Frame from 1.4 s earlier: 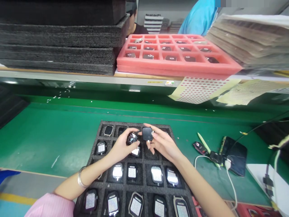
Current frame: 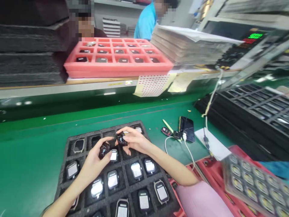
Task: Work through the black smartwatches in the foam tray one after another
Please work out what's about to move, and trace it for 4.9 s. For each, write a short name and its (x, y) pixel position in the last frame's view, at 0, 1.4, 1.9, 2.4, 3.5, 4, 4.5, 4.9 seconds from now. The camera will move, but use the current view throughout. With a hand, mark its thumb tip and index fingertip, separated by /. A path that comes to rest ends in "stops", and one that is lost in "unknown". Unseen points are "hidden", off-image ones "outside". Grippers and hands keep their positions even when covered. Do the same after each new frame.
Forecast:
black smartwatch: (105, 149) (103, 145) (104, 143) (106, 144) (104, 141) (101, 140) (101, 139) (96, 138)
black smartwatch: (121, 139) (121, 138) (120, 137) (123, 137) (123, 139) (122, 142) (123, 145) (124, 148)
left hand: (111, 150)/(112, 138) (109, 146)/(109, 131) (110, 145)/(108, 130) (105, 141)/(109, 133) (106, 143)/(107, 131) (105, 142)/(105, 130) (105, 141)/(105, 131) (99, 139)/(99, 129)
right hand: (125, 137)/(118, 132) (123, 137)/(118, 131) (124, 135)/(116, 129) (123, 129)/(118, 131) (121, 151)/(116, 133) (121, 152)/(115, 134) (121, 149)/(115, 137) (127, 154)/(118, 141)

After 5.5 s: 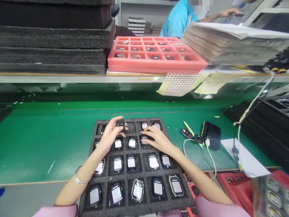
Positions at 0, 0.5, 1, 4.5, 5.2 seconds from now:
black smartwatch: (120, 124) (118, 124) (119, 124) (141, 132) (137, 128)
right hand: (143, 140)/(140, 134) (145, 140)/(142, 138) (149, 162)/(145, 141) (145, 134)/(135, 125) (140, 125)/(132, 120)

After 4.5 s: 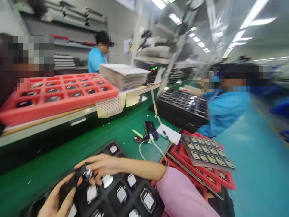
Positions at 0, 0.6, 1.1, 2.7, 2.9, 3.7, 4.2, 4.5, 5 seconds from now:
right hand: (89, 173)/(76, 170) (83, 166)/(73, 164) (82, 168)/(74, 164) (95, 184)/(79, 176) (93, 175)/(81, 176) (84, 166)/(77, 161) (84, 167)/(77, 158) (84, 172)/(75, 165) (83, 172)/(74, 168)

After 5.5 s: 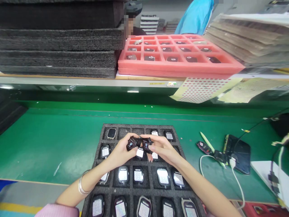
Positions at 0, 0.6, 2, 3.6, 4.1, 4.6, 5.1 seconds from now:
black smartwatch: (147, 145) (146, 145) (149, 139) (150, 152) (148, 144) stops
left hand: (136, 147)/(140, 138) (136, 148)/(139, 138) (133, 139)/(137, 131) unknown
right hand: (149, 146)/(140, 135) (148, 147)/(140, 136) (150, 138)/(144, 129) (156, 161)/(142, 143) (149, 146)/(143, 135) stops

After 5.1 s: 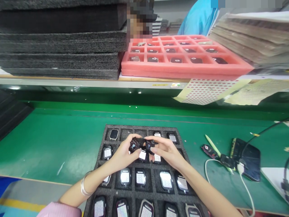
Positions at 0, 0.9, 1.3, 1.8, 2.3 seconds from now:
left hand: (139, 149)/(141, 139) (138, 148)/(139, 137) (136, 143)/(140, 132) stops
right hand: (151, 149)/(145, 138) (150, 149)/(144, 138) (152, 141)/(146, 133) (152, 141)/(146, 130) (148, 151)/(146, 130)

